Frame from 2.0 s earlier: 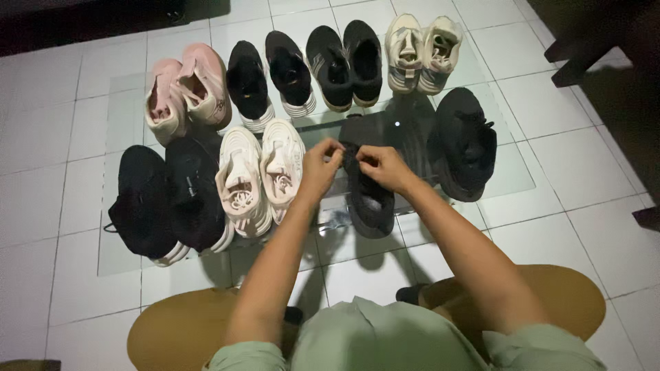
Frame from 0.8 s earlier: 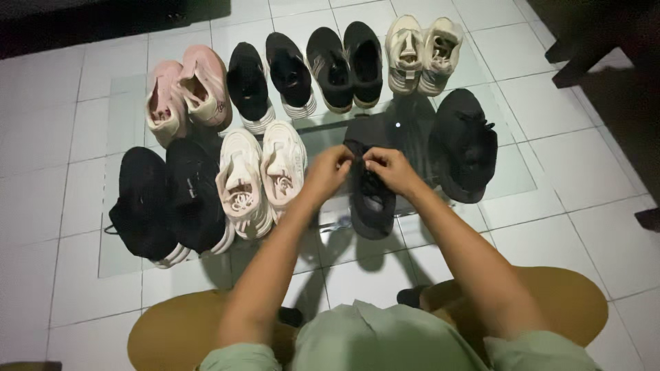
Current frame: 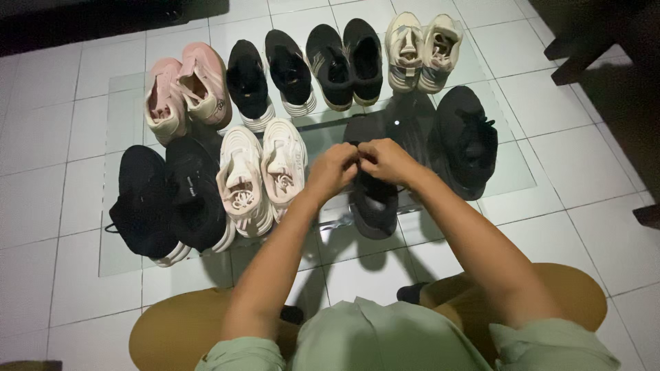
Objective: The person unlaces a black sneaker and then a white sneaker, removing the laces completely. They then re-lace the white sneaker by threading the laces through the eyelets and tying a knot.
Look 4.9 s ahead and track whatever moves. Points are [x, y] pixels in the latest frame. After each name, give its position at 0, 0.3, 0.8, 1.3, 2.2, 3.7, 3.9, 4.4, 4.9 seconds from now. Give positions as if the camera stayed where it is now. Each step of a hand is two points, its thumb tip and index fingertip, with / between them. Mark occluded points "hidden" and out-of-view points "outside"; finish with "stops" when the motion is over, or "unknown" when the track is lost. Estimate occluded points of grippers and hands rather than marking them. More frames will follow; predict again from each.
black sneaker: [373, 192] [374, 193] [372, 193] [372, 192] [357, 190] [365, 188] [363, 191] stops
left hand: [355, 165]/[355, 158] [352, 165]/[346, 159] [362, 183]/[349, 164] [356, 169]/[349, 167] [337, 166]/[337, 166] [353, 176]/[346, 165] [357, 174]/[348, 164] [356, 169]/[353, 167] [348, 165]/[343, 164]

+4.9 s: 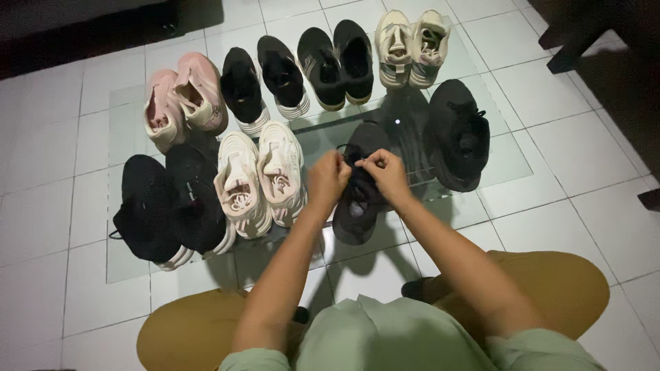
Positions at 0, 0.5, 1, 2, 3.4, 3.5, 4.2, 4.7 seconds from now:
black shoelace: [352, 158] [350, 159] [356, 158] [365, 149] [368, 161] [373, 160] [379, 157] [379, 151]
left hand: [345, 162]/[340, 162] [343, 163]/[342, 165] [346, 162]/[343, 163] [289, 136]/[290, 124] [370, 163]/[366, 162] [370, 163]/[367, 161] [359, 155]/[364, 158] [353, 153]/[358, 152]
right hand: [363, 162]/[365, 164] [354, 171]/[355, 168] [359, 167]/[364, 163] [456, 71]/[460, 72] [381, 165]/[385, 149] [381, 166]/[384, 149] [379, 166]/[384, 148] [373, 145]/[372, 150]

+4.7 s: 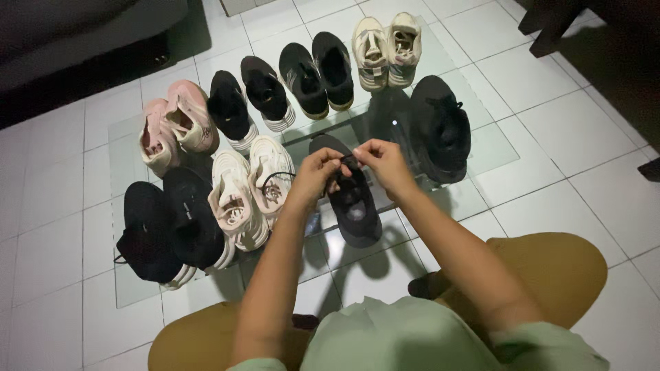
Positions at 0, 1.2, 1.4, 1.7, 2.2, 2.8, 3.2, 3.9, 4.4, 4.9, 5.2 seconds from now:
black sneaker: [351, 194] [348, 197] [349, 197] [349, 198] [350, 195] [363, 180] [360, 170] [375, 154] [378, 147] [389, 166] [382, 146]
black sneaker: [440, 129] [440, 129] [440, 129] [440, 129] [440, 129] [440, 129] [440, 129] [431, 132] [447, 106] [336, 146] [342, 160]
black shoelace: [348, 158] [352, 171] [354, 172] [352, 170] [354, 166] [348, 153] [456, 118] stops
left hand: [338, 161]/[343, 160] [349, 177]/[344, 175] [353, 178]/[347, 173] [353, 176]/[348, 171] [346, 184]/[338, 155] [330, 151]/[327, 145] [346, 160]/[334, 140] [363, 152]/[351, 121] [384, 158]/[389, 149] [315, 154]/[307, 127] [329, 170]/[318, 144]
right hand: [356, 151]/[356, 157] [363, 177]/[357, 174] [361, 176]/[354, 172] [360, 174]/[354, 170] [374, 148]/[375, 151] [367, 161]/[375, 125] [367, 156]/[370, 138] [461, 135]/[459, 115] [479, 108]/[476, 85] [366, 131]/[364, 112] [397, 152]/[396, 126]

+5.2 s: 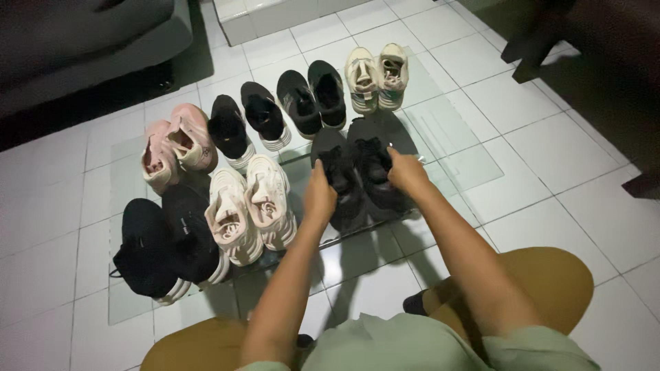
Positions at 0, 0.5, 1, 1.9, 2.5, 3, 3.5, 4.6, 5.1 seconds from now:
black sneaker: [377, 165] [440, 149] [443, 147] [454, 150] stops
black sneaker: [339, 177] [406, 148] [408, 152] [400, 170] stops
white sneaker with pink lining: [270, 202] [270, 202] [270, 202] [291, 211] [333, 198] [331, 194] [334, 205] stops
white shoelace: [267, 211] [267, 211] [267, 211] [267, 211] [267, 211] [267, 211] [267, 211] [341, 141] [341, 180]
left hand: [326, 187]/[316, 162] [398, 157]/[390, 134] [401, 157]/[382, 137] [274, 198]/[265, 170] [329, 188]/[327, 179] [302, 151]/[289, 141] [327, 194]/[330, 177] [332, 199]/[330, 187] [336, 200]/[327, 171]
right hand: [392, 171]/[391, 147] [468, 145]/[458, 126] [443, 129]/[453, 109] [303, 194]/[303, 165] [350, 186]/[351, 159] [349, 191]/[345, 166] [349, 185]/[346, 169] [360, 105]/[353, 106] [334, 174]/[337, 148]

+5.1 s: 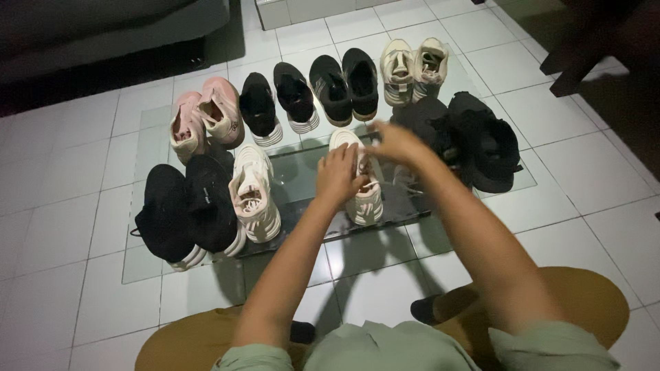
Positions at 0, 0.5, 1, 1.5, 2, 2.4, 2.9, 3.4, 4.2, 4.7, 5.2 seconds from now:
white shoelace: [371, 155] [365, 169] [394, 108] [365, 162] [367, 145] [361, 149] [366, 133] [373, 91] [318, 98] [347, 80] [308, 99]
left hand: [360, 180]/[355, 149] [355, 176]/[356, 168] [356, 182]/[354, 156] [351, 187]/[347, 181] [346, 179]/[350, 161] [364, 184]/[359, 162] [346, 177]/[351, 171] [366, 127]/[370, 133] [252, 80]/[256, 73] [243, 21]/[242, 12] [167, 76]/[155, 59]
right hand: [361, 153]/[366, 127] [368, 161]/[370, 147] outside/[431, 4] [354, 159]/[359, 142] [370, 159]/[362, 138] [368, 158]/[356, 146] [366, 137]/[361, 125] [383, 60]/[378, 41] [421, 94]/[421, 79] [365, 111]/[354, 112] [413, 122]/[406, 126]

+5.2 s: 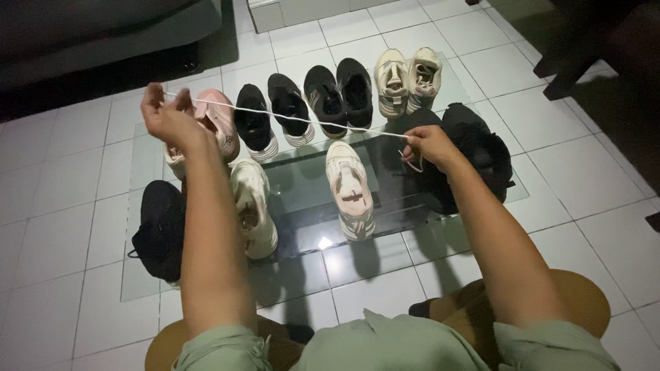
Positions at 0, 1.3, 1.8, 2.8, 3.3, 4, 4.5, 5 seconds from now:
white shoelace: [304, 121] [378, 130] [378, 162] [401, 145] [402, 144] [390, 145] [387, 146] [346, 135]
left hand: [164, 98]/[151, 81] [357, 125]/[364, 119] [377, 132]/[374, 128] [349, 168]/[347, 162] [346, 169]/[349, 163] [351, 171]/[350, 164] [330, 152]/[334, 143] [330, 125]/[326, 118]
right hand: [408, 137]/[402, 140] [397, 110]/[398, 107] [384, 132]/[377, 126] [363, 159]/[364, 158] [362, 162]/[362, 161] [359, 164]/[358, 166] [361, 175]/[360, 153] [340, 139]/[335, 129]

